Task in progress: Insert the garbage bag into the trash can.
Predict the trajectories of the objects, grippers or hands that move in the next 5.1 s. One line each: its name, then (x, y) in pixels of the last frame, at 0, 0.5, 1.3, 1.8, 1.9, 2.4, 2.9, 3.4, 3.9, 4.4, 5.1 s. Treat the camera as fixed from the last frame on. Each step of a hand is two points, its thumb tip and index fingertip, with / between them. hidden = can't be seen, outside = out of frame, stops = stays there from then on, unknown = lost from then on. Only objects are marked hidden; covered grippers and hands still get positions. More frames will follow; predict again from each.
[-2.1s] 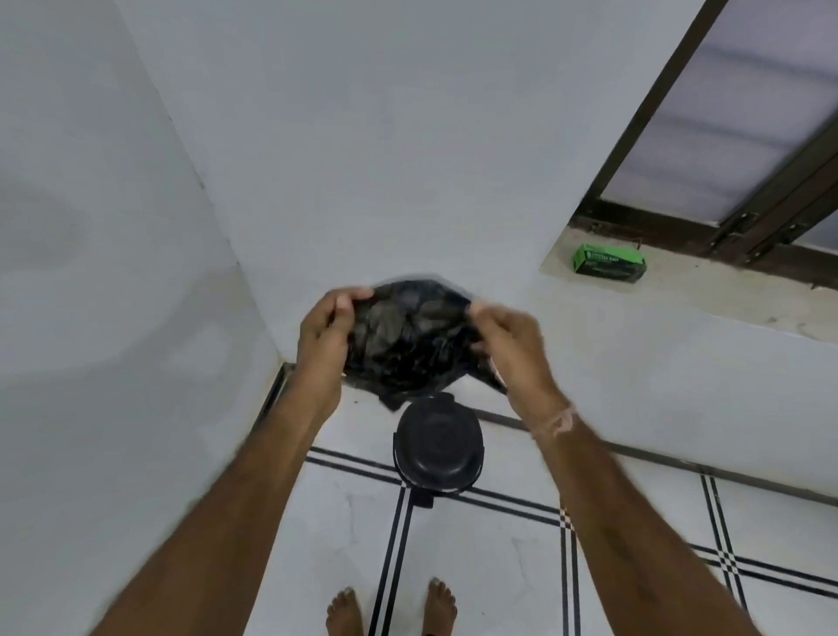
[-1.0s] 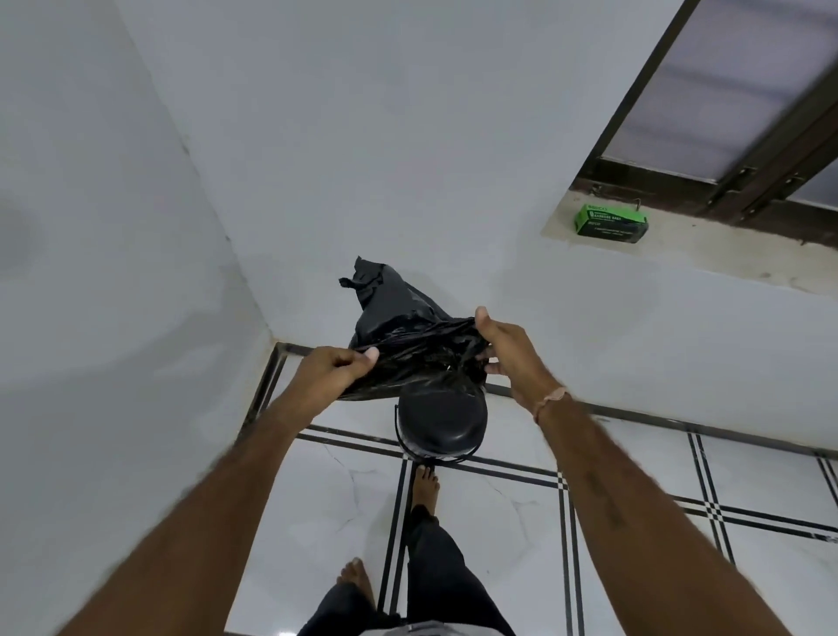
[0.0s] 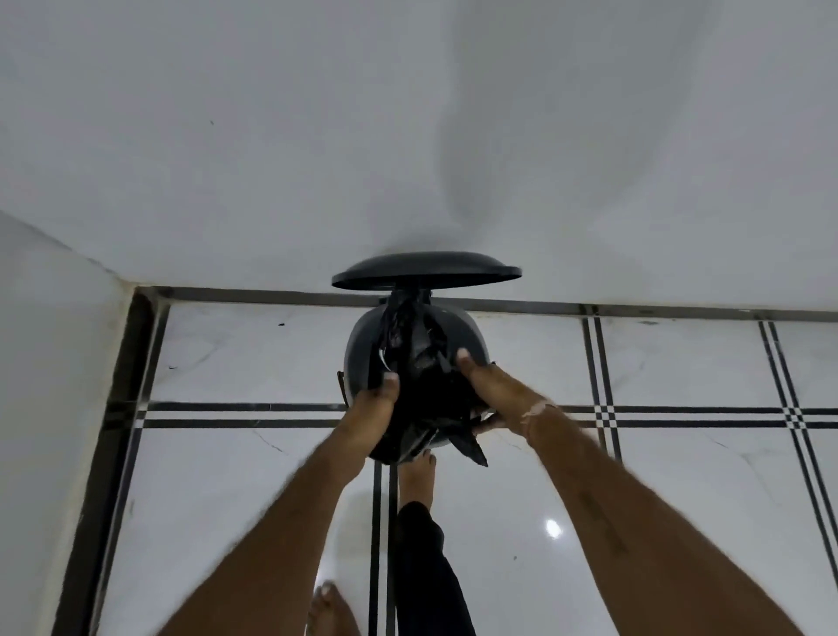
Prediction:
black garbage bag: (422, 383) (420, 372) (418, 373) (429, 376) (423, 374) (410, 363) (419, 359) (416, 337) (416, 343) (423, 352) (421, 354)
left hand: (391, 368)/(403, 394) (376, 363)/(385, 354) (350, 364)/(357, 345) (408, 341)/(400, 355) (392, 326)/(398, 349) (355, 328)/(359, 337) (357, 350)/(370, 342) (350, 319)/(357, 312) (346, 331)/(360, 324) (382, 324)/(366, 361) (341, 366)/(344, 355)
right hand: (460, 346)/(445, 384) (469, 346)/(461, 346) (466, 344)/(470, 335) (466, 344)/(466, 325) (461, 348)/(467, 325) (451, 344)/(456, 328) (461, 339)/(463, 319) (440, 312)/(441, 307) (465, 330)/(460, 333) (459, 367)/(483, 347) (476, 368)/(485, 358)

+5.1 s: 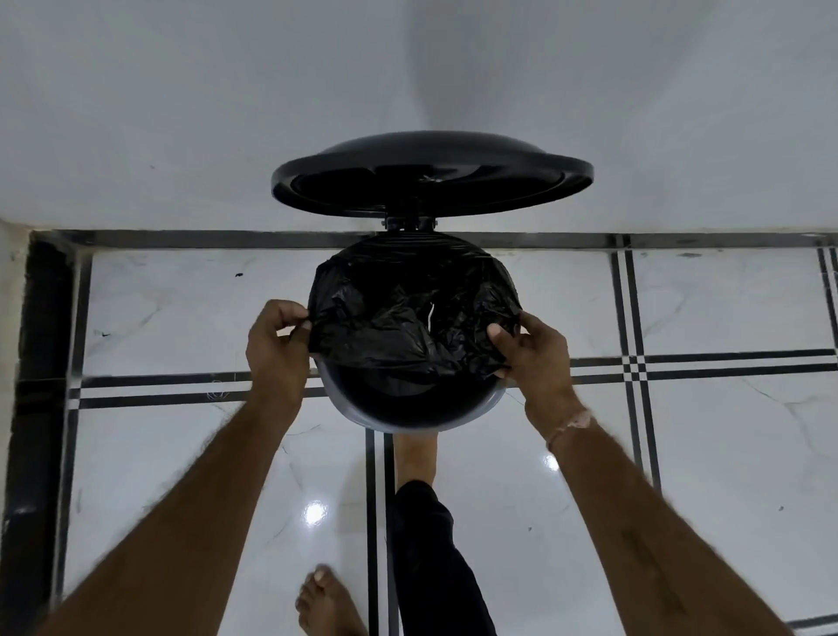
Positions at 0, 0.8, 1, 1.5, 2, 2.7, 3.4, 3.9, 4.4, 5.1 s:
black garbage bag: (414, 309) (409, 317) (411, 323) (411, 340) (413, 333) (411, 324) (414, 334) stops
left hand: (303, 330)/(304, 317) (330, 352)/(323, 397) (309, 363)/(325, 387) (345, 393)/(344, 411) (315, 331)/(325, 375) (321, 263)/(317, 293) (319, 288)/(325, 285) (315, 284)/(336, 299) (309, 295)/(333, 310) (301, 308)/(314, 334)
right hand: (491, 325)/(502, 311) (486, 365)/(486, 353) (510, 360)/(506, 382) (526, 386)/(487, 405) (536, 333)/(495, 349) (506, 264)/(516, 265) (493, 232)/(461, 268) (505, 282)/(502, 298) (503, 283)/(497, 300) (347, 339)/(344, 337)

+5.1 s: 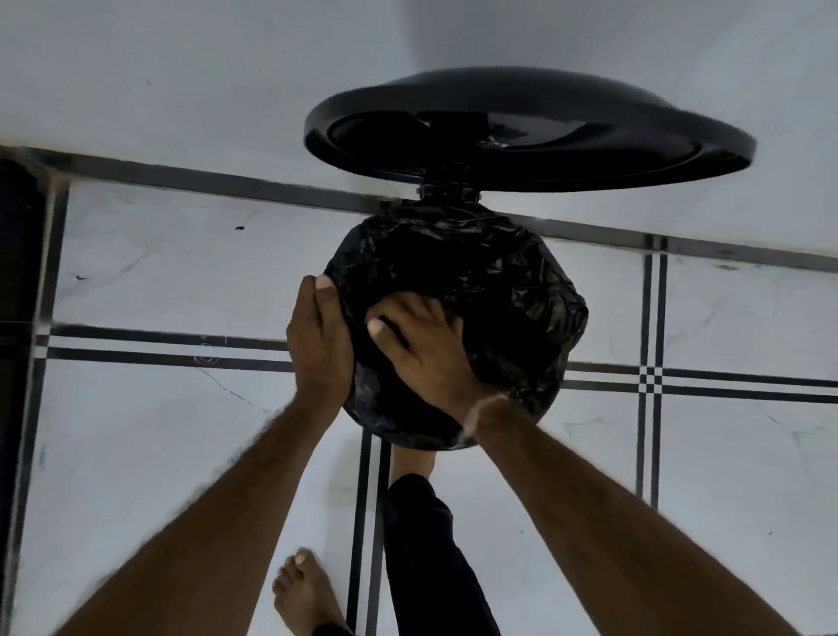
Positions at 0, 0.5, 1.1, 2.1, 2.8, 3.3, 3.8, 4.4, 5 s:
left hand: (320, 281)/(332, 312) (320, 281)/(334, 312) (321, 280)/(334, 310) (319, 283)/(337, 307) (384, 209)/(389, 224) (361, 230)/(373, 244) (347, 242)/(365, 264) (342, 271)/(357, 284) (335, 294)/(354, 299)
right hand: (370, 324)/(365, 319) (402, 291)/(394, 290) (426, 347)/(441, 336) (545, 290)/(547, 281) (531, 221)/(516, 237) (524, 234)/(513, 253) (545, 267)/(538, 276) (551, 261)/(521, 285) (558, 277)/(522, 303)

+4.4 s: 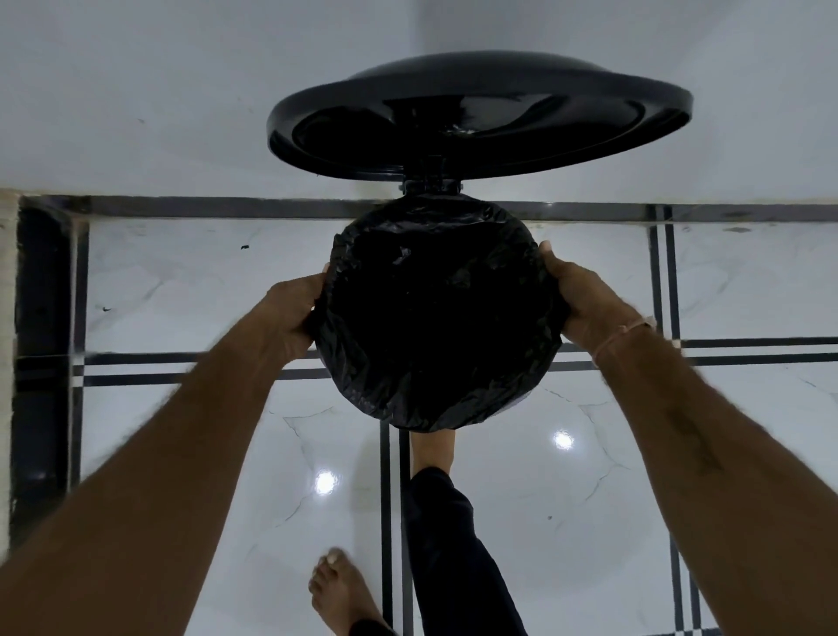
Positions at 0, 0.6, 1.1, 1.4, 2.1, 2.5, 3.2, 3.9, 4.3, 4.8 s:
left hand: (336, 274)/(351, 285) (330, 296)/(349, 300) (319, 283)/(351, 295) (320, 314)/(347, 324) (327, 349)/(347, 345) (342, 384)/(369, 376) (340, 369)/(359, 364) (328, 348)/(332, 343) (327, 330)/(340, 328) (324, 338)/(333, 338)
right hand: (539, 241)/(513, 269) (547, 256)/(516, 287) (543, 258)/(507, 279) (556, 310)/(550, 310) (542, 330)/(531, 337) (541, 364)/(525, 360) (573, 354)/(548, 360) (549, 350)/(538, 332) (547, 326)/(536, 326) (548, 330)/(536, 324)

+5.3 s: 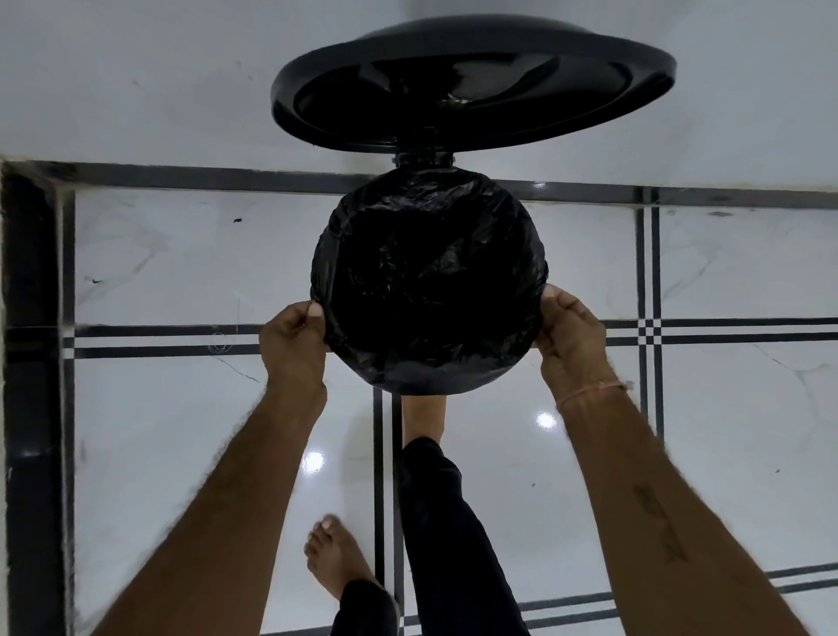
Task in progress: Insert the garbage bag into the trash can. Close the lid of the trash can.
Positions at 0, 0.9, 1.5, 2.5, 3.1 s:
black garbage bag: (428, 281) (429, 281) (430, 280) (433, 286) (449, 291)
black trash can lid: (473, 84) (473, 84) (473, 84) (473, 84) (465, 104)
left hand: (318, 311)/(330, 311) (324, 303)/(345, 303) (326, 323)/(350, 309) (332, 341)/(364, 342) outside/(310, 56)
right hand: (538, 297)/(536, 294) (538, 279)/(514, 299) (542, 291)/(511, 296) (553, 332)/(516, 337) outside/(616, 50)

